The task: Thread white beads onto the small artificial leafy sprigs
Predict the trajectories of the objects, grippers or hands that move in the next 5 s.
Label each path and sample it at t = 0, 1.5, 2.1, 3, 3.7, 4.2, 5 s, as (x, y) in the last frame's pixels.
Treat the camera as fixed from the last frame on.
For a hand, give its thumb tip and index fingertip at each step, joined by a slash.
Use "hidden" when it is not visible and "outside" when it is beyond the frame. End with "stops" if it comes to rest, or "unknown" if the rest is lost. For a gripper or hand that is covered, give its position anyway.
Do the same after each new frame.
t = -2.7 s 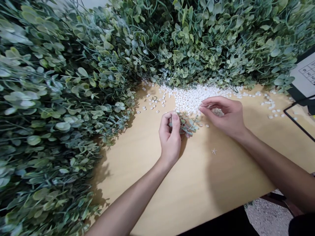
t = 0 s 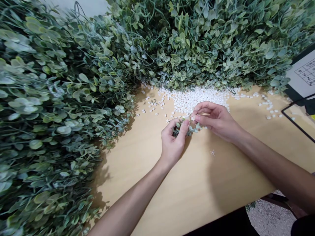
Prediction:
small artificial leafy sprig: (186, 127) (186, 128) (181, 123) (176, 125) (180, 126) stops
small white bead: hidden hidden hidden (200, 109) (197, 116) (194, 117) (194, 120)
left hand: (188, 122)/(188, 130) (190, 122)/(187, 132) (184, 119)/(181, 124) (189, 121)/(184, 119) (188, 121)/(188, 130) (188, 121)/(188, 131) (190, 122)/(190, 133)
right hand: (194, 120)/(195, 112) (193, 127)/(199, 118) (203, 103)/(207, 100) (199, 110)/(201, 105) (198, 116)/(197, 108) (198, 117)/(198, 112) (196, 124)/(197, 114)

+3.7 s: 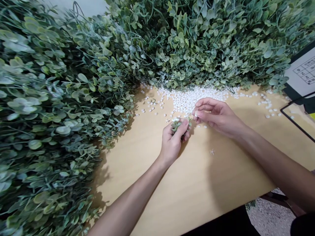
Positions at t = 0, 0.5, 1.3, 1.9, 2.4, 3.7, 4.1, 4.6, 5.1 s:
small artificial leafy sprig: (179, 125) (180, 126) (181, 126) (180, 126) (180, 126) (180, 128) (185, 128) (194, 138) hidden
small white bead: (196, 115) (193, 117) (193, 119) (193, 119) (193, 119) (188, 123) hidden hidden hidden
left hand: (188, 120)/(188, 130) (188, 120)/(187, 130) (189, 121)/(189, 133) (188, 121)/(188, 132) (189, 121)/(188, 132) (189, 121)/(188, 131) (185, 118)/(192, 131) (189, 127)/(201, 128) (190, 126)/(199, 125)
right hand: (197, 115)/(197, 107) (197, 116)/(197, 111) (195, 123)/(196, 113) (195, 122)/(197, 112) (195, 124)/(196, 114) (192, 127)/(198, 122) (194, 128)/(197, 118) (208, 141)/(212, 131) (298, 169)/(287, 154)

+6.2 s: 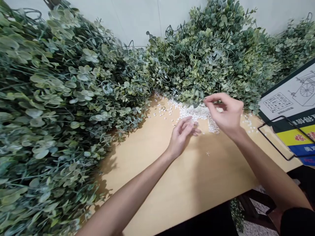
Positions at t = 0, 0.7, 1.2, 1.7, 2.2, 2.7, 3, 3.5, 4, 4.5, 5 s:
small artificial leafy sprig: (196, 100) (189, 125) (194, 123) (192, 123) (192, 124) (190, 122) (192, 122) (195, 132) stops
small white bead: hidden hidden hidden hidden hidden hidden hidden hidden (200, 116) (198, 120) (197, 125)
left hand: (193, 123)/(193, 120) (191, 124)/(181, 124) (195, 126)/(189, 123) (189, 121)/(187, 123) (189, 122)/(187, 124) (182, 119)/(181, 124) (194, 125)/(185, 124) (194, 129)/(185, 122) (197, 129)/(194, 125) (192, 124)/(191, 127) (192, 124)/(190, 130)
right hand: (208, 101)/(205, 101) (206, 116)/(201, 115) (207, 114)/(201, 113) (197, 124)/(197, 125) (198, 127)/(194, 129) (199, 125)/(197, 129) (199, 124)/(197, 129) (204, 114)/(207, 111) (201, 117)/(202, 115) (199, 122)/(200, 115) (199, 127)/(198, 117)

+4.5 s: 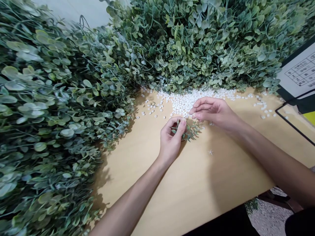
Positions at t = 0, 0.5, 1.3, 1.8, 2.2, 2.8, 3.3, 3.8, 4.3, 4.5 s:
small artificial leafy sprig: (190, 130) (189, 132) (189, 134) (189, 133) (189, 133) (189, 135) (188, 135) (188, 132) (184, 125) (184, 125)
small white bead: (192, 115) (191, 121) (190, 123) (189, 121) (189, 122) (186, 125) (185, 125) hidden hidden hidden
left hand: (185, 121)/(186, 124) (185, 122)/(185, 127) (186, 122)/(186, 127) (187, 122)/(187, 127) (186, 121)/(186, 126) (183, 121)/(185, 129) (184, 121)/(184, 129) (184, 121)/(184, 125) (193, 125)/(186, 126) (195, 127)/(186, 128)
right hand: (194, 118)/(194, 108) (193, 125)/(192, 110) (193, 128)/(192, 111) (192, 125)/(194, 110) (192, 130)/(194, 113) (187, 131)/(192, 117) (187, 130)/(193, 118) (192, 116)/(198, 106) (204, 107)/(200, 105) (203, 110)/(197, 108)

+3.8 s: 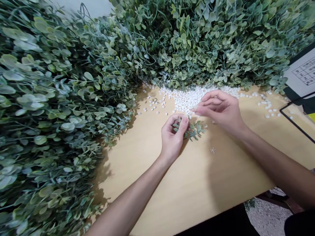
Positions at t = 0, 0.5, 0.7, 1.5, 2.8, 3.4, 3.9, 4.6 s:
small artificial leafy sprig: (191, 129) (187, 122) (187, 122) (189, 128) stops
small white bead: hidden hidden (202, 106) (197, 115) (196, 119) (196, 119) (195, 120) (191, 119)
left hand: (187, 118)/(187, 122) (196, 122)/(189, 123) (198, 124)/(188, 126) (192, 121)/(192, 128) (193, 121)/(193, 127) (194, 121)/(192, 127) (193, 121)/(191, 128) (191, 121)/(190, 127)
right hand: (197, 113)/(203, 103) (208, 105)/(203, 102) (206, 108)/(200, 106) (199, 120)/(200, 105) (200, 123)/(198, 110) (200, 123)/(198, 110) (199, 123)/(198, 111) (193, 124)/(197, 113)

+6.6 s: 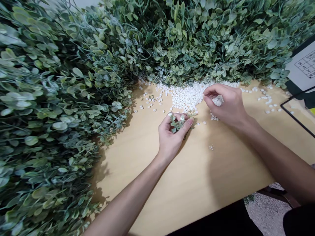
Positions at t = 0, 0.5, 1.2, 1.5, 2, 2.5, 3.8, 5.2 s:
small white bead: (204, 96) (196, 104) (193, 108) (194, 111) (193, 115) (193, 116) (189, 117) hidden
left hand: (194, 120)/(182, 124) (195, 123)/(178, 125) (193, 118)/(187, 117) (190, 117)/(189, 121) (191, 117)/(192, 128) (192, 117)/(191, 128) (188, 117)/(190, 126) (173, 112)/(188, 116)
right hand: (207, 98)/(203, 98) (195, 106)/(201, 99) (195, 113)/(198, 103) (196, 115)/(198, 105) (194, 122)/(196, 111) (194, 123)/(196, 111) (190, 122)/(196, 114) unknown

